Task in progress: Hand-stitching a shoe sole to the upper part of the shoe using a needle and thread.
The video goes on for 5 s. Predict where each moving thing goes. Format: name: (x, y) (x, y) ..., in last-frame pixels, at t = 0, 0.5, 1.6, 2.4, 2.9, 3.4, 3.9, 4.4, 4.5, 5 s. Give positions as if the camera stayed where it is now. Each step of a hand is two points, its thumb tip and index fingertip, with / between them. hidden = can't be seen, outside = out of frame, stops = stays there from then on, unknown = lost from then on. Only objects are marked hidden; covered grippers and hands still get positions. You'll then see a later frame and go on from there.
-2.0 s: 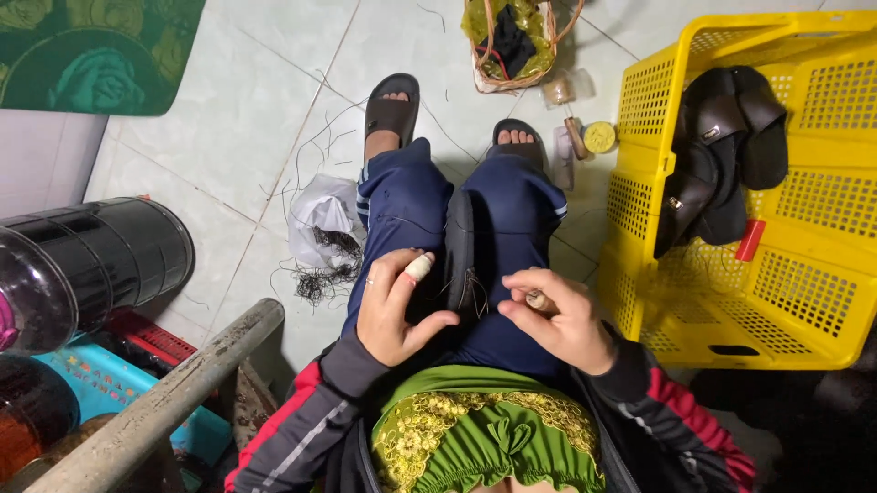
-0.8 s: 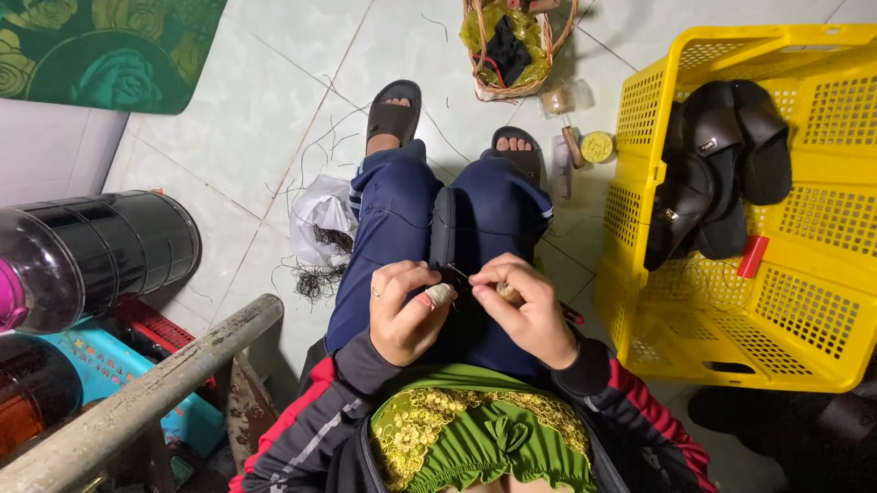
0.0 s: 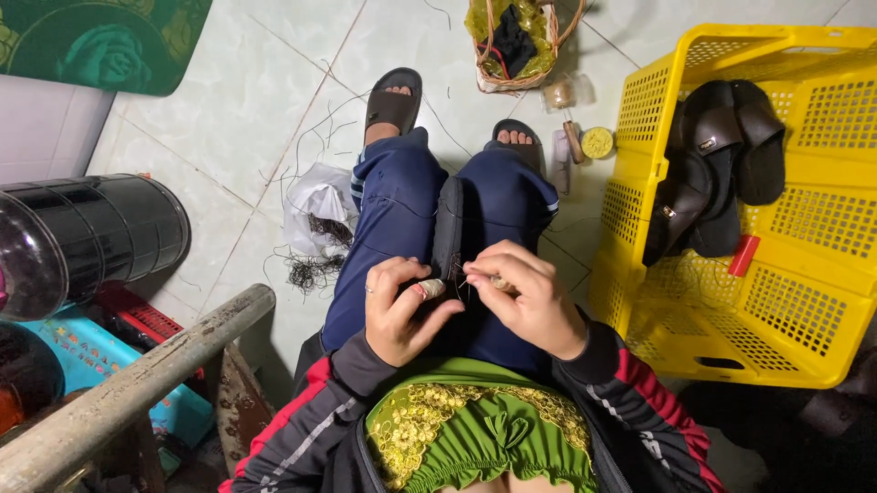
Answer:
wooden-handled awl: (503, 283) (520, 286) (516, 321) (511, 305) (524, 304) (524, 292) (609, 285) (600, 285) (599, 285) (576, 293)
red-handled thread snips: (591, 299) (591, 299) (591, 299) (591, 299) (591, 299) (591, 299) (591, 299) (584, 290) (596, 292) (557, 274)
needle with black thread: (459, 285) (457, 286) (460, 274) (334, 246) (396, 259) (460, 271) (358, 249) hidden hidden hidden
left hand: (460, 300)/(435, 288) (460, 304)/(441, 309) (466, 297)/(453, 264) (388, 216)/(379, 205) (433, 290)/(452, 321) (480, 299)/(451, 279) (454, 271)/(423, 276) (510, 259)/(504, 271) (510, 267)/(499, 268) (491, 279)/(485, 286)
right hand: (474, 275)/(469, 274) (487, 284)/(482, 274) (488, 334)/(487, 306) (482, 309)/(489, 320) (498, 311)/(500, 318) (498, 297)/(503, 307) (603, 295)/(606, 291) (592, 300)/(589, 299) (596, 301)/(592, 296) (551, 281)/(539, 266)

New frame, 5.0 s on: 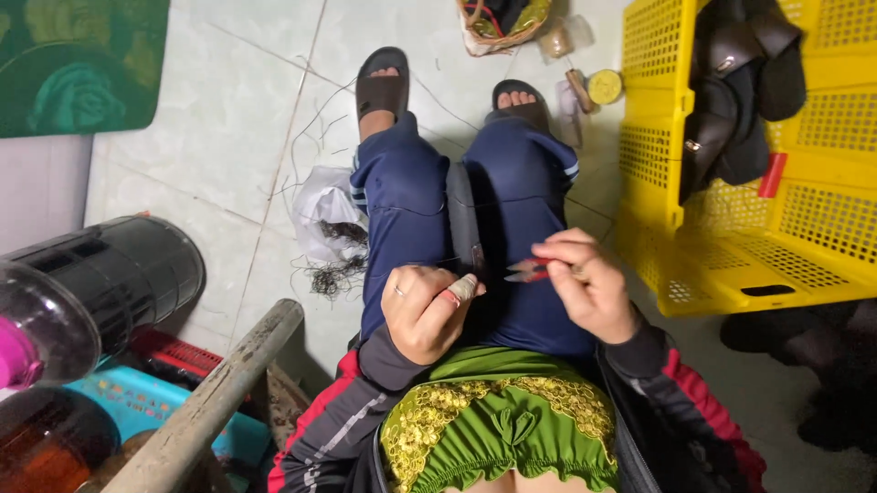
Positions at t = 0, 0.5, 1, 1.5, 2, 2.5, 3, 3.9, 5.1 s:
dark brown slide sandal: (465, 226) (465, 226) (465, 226) (465, 226) (465, 226) (465, 226) (453, 208) (568, 268) outside
wooden-handled awl: (575, 270) (547, 272) (515, 275) (479, 278) hidden hidden hidden (683, 348) outside
red-handled thread snips: (532, 270) (496, 256) (511, 258) (420, 271) (383, 263) (464, 281) (456, 278) (659, 317) hidden
needle with black thread: hidden (456, 270) (437, 261) hidden hidden hidden hidden hidden (394, 213)
left hand: (477, 278)/(473, 286) (488, 286)/(475, 284) (441, 283)/(426, 285) (455, 281)/(441, 282) (416, 273)/(416, 274) (404, 256)/(404, 258) (402, 260)/(404, 261) (431, 263)/(422, 261) (379, 230)/(373, 239)
right hand: (547, 262)/(531, 249) (493, 263)/(492, 236) (520, 257)/(516, 235) (494, 253)/(479, 228) (464, 245)/(471, 232) (477, 278)/(507, 269) (453, 273)/(482, 243) (624, 303)/(632, 262) outside

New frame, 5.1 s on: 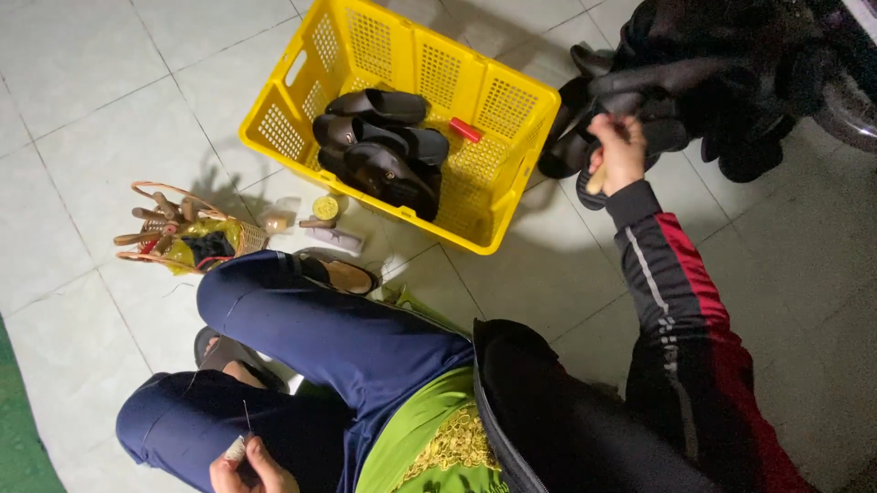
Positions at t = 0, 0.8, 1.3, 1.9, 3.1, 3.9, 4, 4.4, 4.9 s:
dark brown slide sandal: (637, 116) (604, 159) (604, 159) (604, 159) (604, 159) hidden hidden hidden hidden
dark brown slide sandal: (391, 178) (391, 178) (391, 178) (391, 178) (421, 168) (330, 400) (328, 426) (272, 434) (302, 377)
red-handled thread snips: hidden (446, 247) (410, 287) (393, 292) (404, 271) stops
needle with black thread: (247, 416) (255, 431) (269, 422) (272, 406) (277, 397) hidden hidden hidden hidden
left hand: (245, 440)/(247, 451) (260, 456)/(254, 460) (273, 441)/(269, 447) (273, 431)/(265, 432) (275, 426)/(267, 423) (285, 451)/(292, 411) outside/(343, 406) (365, 436)/(282, 443) (409, 403)/(302, 392)
right hand: (602, 122)/(610, 120) (466, 255)/(462, 237) (436, 286)/(420, 279) (419, 286)/(421, 284) (467, 163)/(472, 150) (352, 283)/(287, 317) (313, 330)/(252, 373) (362, 410)/(315, 404) (362, 372)/(340, 352)

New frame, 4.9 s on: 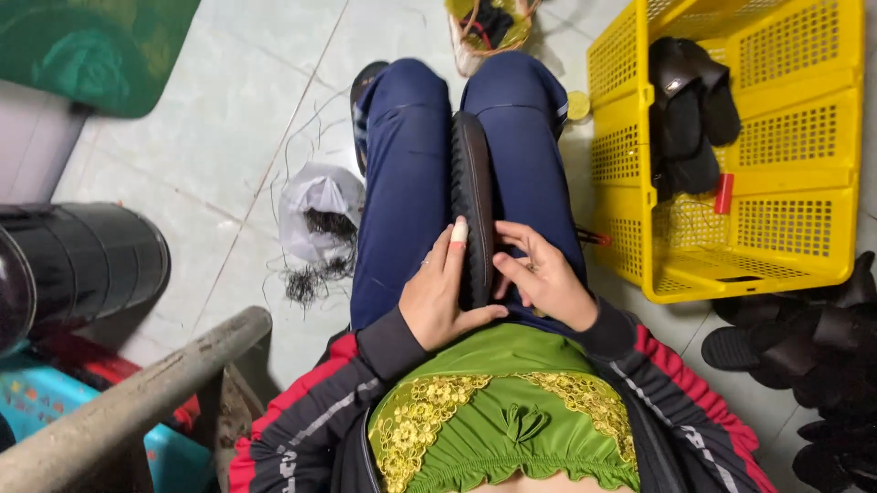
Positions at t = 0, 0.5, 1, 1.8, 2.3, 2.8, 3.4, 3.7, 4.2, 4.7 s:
dark brown slide sandal: (473, 208) (474, 196) (472, 196) (456, 196) (455, 199) (451, 201) (449, 230) stops
wooden-handled awl: hidden (525, 289) (542, 288) (548, 285) (534, 280) (521, 276) (534, 296) (534, 296) (534, 296) hidden
left hand: (505, 314)/(458, 215) (494, 302)/(464, 212) (487, 301)/(466, 218) (485, 294)/(459, 223) (483, 295)/(456, 229) (478, 295)/(452, 226) (345, 259)/(424, 228) (345, 252)/(422, 232) (365, 245)/(435, 236) (385, 272)/(453, 264)
right hand: (501, 256)/(497, 225) (529, 298)/(501, 271) (528, 293)/(493, 268) (540, 290)/(495, 266) (505, 288)/(486, 257) (513, 280)/(481, 263) (641, 364)/(639, 361) (656, 374)/(649, 374) (676, 401)/(667, 410) (458, 323)/(452, 288)

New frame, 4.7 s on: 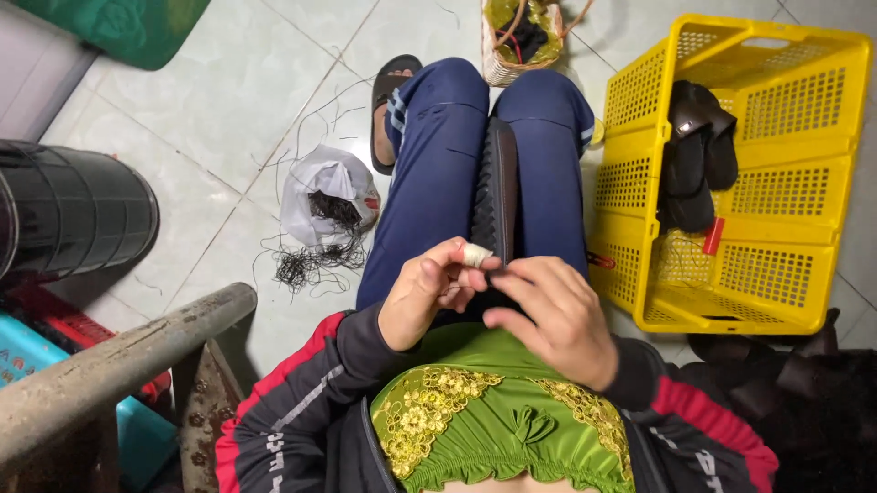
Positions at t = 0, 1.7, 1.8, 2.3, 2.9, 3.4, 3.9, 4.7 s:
dark brown slide sandal: (497, 205) (497, 205) (497, 205) (497, 205) (521, 203) (506, 205) (506, 209) (514, 193)
needle with black thread: hidden (441, 306) (413, 293) (358, 260) hidden hidden hidden hidden
left hand: (430, 251)/(489, 257) (421, 303)/(425, 281) (373, 293)/(379, 268) (317, 276)/(309, 229) (528, 311)/(511, 227) (514, 310)/(504, 225) (518, 320)/(515, 238) (497, 302)/(500, 261)
right hand: (492, 313)/(493, 277) outside (856, 234)/(873, 186) (756, 238)/(757, 208) (559, 304)/(529, 279) (559, 303)/(518, 277) (528, 308)/(516, 286) (537, 294)/(527, 277)

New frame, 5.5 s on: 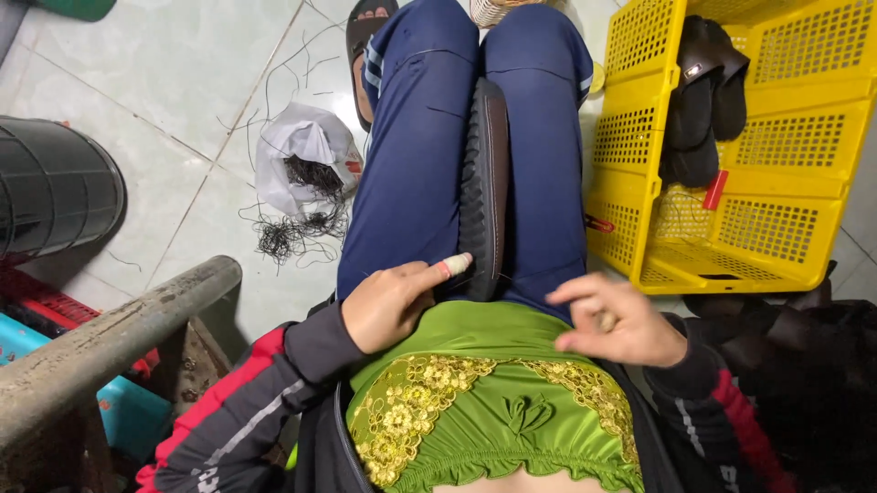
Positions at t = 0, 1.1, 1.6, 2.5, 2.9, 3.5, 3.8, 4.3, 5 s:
dark brown slide sandal: (485, 189) (485, 189) (485, 189) (485, 189) (485, 189) (485, 189) (494, 171) (491, 173) (483, 193)
wooden-handled awl: (603, 320) hidden hidden (581, 331) (577, 344) (570, 280) (566, 276) (548, 275) hidden
needle with black thread: hidden hidden hidden (471, 306) (433, 263) (366, 189) hidden hidden hidden
left hand: (435, 299)/(452, 270) (437, 290)/(459, 264) (432, 298)/(447, 275) (468, 310)/(472, 321) (512, 238)/(514, 263) (443, 205)/(438, 167) (502, 283)/(488, 204) (513, 288)/(497, 204) (487, 284)/(487, 266)
right hand: (562, 336)/(551, 292) (837, 399)/(820, 388) outside (551, 317)/(536, 312) (546, 321)/(525, 322) (550, 290)/(522, 260) (550, 280)/(516, 259) (542, 281)/(514, 255) (524, 292)/(517, 267)

